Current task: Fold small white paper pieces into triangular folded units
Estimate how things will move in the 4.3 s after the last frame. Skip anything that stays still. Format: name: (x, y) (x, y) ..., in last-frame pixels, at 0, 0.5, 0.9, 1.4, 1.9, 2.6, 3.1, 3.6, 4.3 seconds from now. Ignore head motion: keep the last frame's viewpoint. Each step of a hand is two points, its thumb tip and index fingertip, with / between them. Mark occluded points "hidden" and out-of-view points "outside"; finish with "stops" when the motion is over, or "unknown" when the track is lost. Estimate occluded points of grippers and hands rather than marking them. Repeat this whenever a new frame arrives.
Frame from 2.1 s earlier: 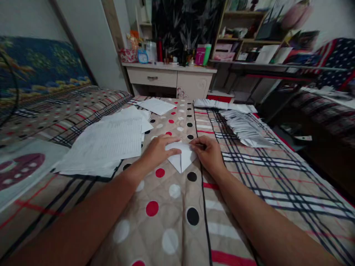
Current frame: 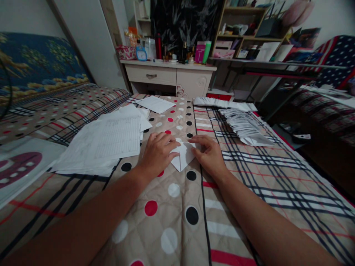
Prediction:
folded white paper piece: (183, 156) (183, 154) (182, 154) (181, 156) (180, 158) (180, 157) (180, 153) (179, 148) (178, 147)
left hand: (178, 153)/(180, 146) (176, 154)/(173, 140) (177, 154)/(178, 139) (176, 150)/(179, 144) (173, 152)/(177, 154) (179, 155)/(175, 155) (177, 152)/(166, 127) (182, 149)/(177, 143) (163, 132)/(168, 141)
right hand: (195, 149)/(188, 142) (202, 146)/(198, 142) (193, 147)/(192, 143) (187, 153)/(183, 145) (192, 152)/(183, 154) (184, 155)/(187, 156) (187, 154)/(199, 129) (183, 151)/(184, 146) (190, 148)/(189, 148)

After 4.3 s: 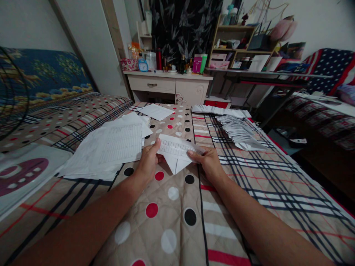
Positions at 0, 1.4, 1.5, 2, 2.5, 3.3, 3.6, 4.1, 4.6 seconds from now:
folded white paper piece: (176, 152) (182, 154) (183, 150) (182, 154) (181, 155) (179, 154) (182, 154) (184, 160) (184, 156)
left hand: (163, 138)/(167, 146) (171, 151)/(171, 155) (170, 148)/(172, 152) (179, 153)/(181, 156) (175, 154)/(172, 159) (158, 155)/(166, 159) (170, 159)/(177, 159) (173, 167)/(179, 169) (174, 158)/(174, 162)
right hand: (187, 152)/(187, 153) (194, 158)/(186, 155) (195, 154)/(188, 152) (186, 155)/(183, 157) (187, 158)/(187, 161) (198, 158)/(192, 162) (195, 159)/(192, 162) (203, 164)/(194, 165) (197, 160)/(199, 164)

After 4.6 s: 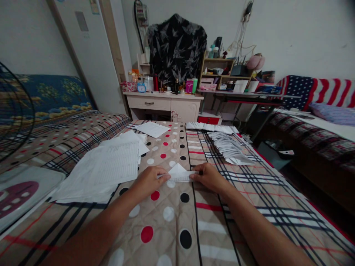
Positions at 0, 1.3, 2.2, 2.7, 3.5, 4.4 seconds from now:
folded white paper piece: (179, 174) (179, 175) (178, 175) (178, 175) (175, 164) (171, 157)
left hand: (169, 175)/(169, 180) (169, 175)/(167, 175) (167, 176)/(165, 175) (166, 179)/(163, 174) (165, 162)/(158, 161) (172, 163)/(171, 170)
right hand: (192, 177)/(193, 181) (192, 178)/(195, 177) (192, 179)/(194, 177) (193, 179)/(195, 176) (184, 168)/(187, 168) (178, 169)/(179, 168)

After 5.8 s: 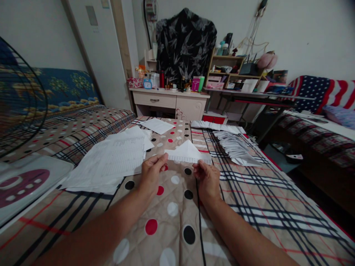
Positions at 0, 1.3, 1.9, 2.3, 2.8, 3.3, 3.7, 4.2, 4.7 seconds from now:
folded white paper piece: (187, 154) (190, 157) (186, 154) (178, 152) (177, 156) (178, 169) (179, 171) stops
left hand: (169, 154)/(167, 161) (176, 159)/(177, 172) (171, 157)/(171, 170) (165, 153)/(164, 165) (171, 156)/(171, 153) (175, 158)/(177, 163) stops
right hand: (200, 160)/(195, 165) (188, 162)/(187, 172) (208, 154)/(208, 169) (192, 164)/(197, 150) (192, 164)/(191, 165) (185, 166)/(183, 178) (184, 168)/(182, 175) stops

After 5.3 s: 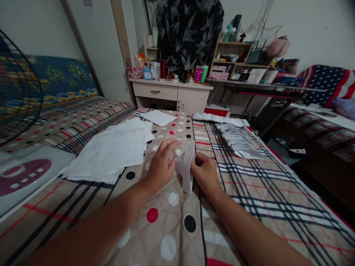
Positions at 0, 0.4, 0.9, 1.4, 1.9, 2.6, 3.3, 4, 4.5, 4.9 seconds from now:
folded white paper piece: (187, 166) (191, 163) (186, 164) (184, 156) (181, 161) (185, 163) (184, 164) (184, 169) (184, 170) (179, 157)
left hand: (176, 158)/(183, 145) (181, 162)/(191, 160) (178, 165)/(181, 164) (181, 166)/(181, 170) (184, 164)/(180, 160) (180, 160)/(182, 159) (177, 159)/(180, 160) (182, 156)/(181, 153) (185, 160)/(185, 162) (175, 150)/(172, 149)
right hand: (187, 160)/(188, 164) (194, 157)/(197, 165) (189, 164)/(190, 163) (193, 154)/(191, 161) (187, 158)/(185, 164) (187, 156)/(185, 161) (186, 157)/(185, 165) (187, 157)/(183, 161) (184, 162)/(186, 163) (198, 150)/(192, 146)

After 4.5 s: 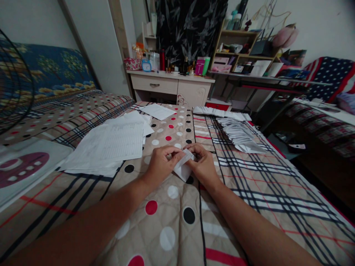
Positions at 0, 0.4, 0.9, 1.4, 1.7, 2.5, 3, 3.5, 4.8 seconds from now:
folded white paper piece: (184, 163) (179, 150) (184, 152) (180, 160) (181, 156) (183, 164) (184, 164) (181, 166) (179, 159)
left hand: (184, 153)/(184, 155) (175, 143)/(172, 142) (177, 153)/(172, 150) (182, 157)/(179, 156) (173, 142)/(177, 137) (183, 150)/(182, 152) (183, 155)/(184, 156) (182, 153)/(180, 156) (179, 163)/(175, 147)
right hand: (184, 155)/(186, 157) (198, 144)/(193, 139) (188, 148)/(185, 145) (187, 156)/(187, 154) (186, 151)/(189, 156) (186, 151)/(190, 158) (184, 155)/(190, 158) (187, 150)/(188, 154) (182, 165)/(183, 153)

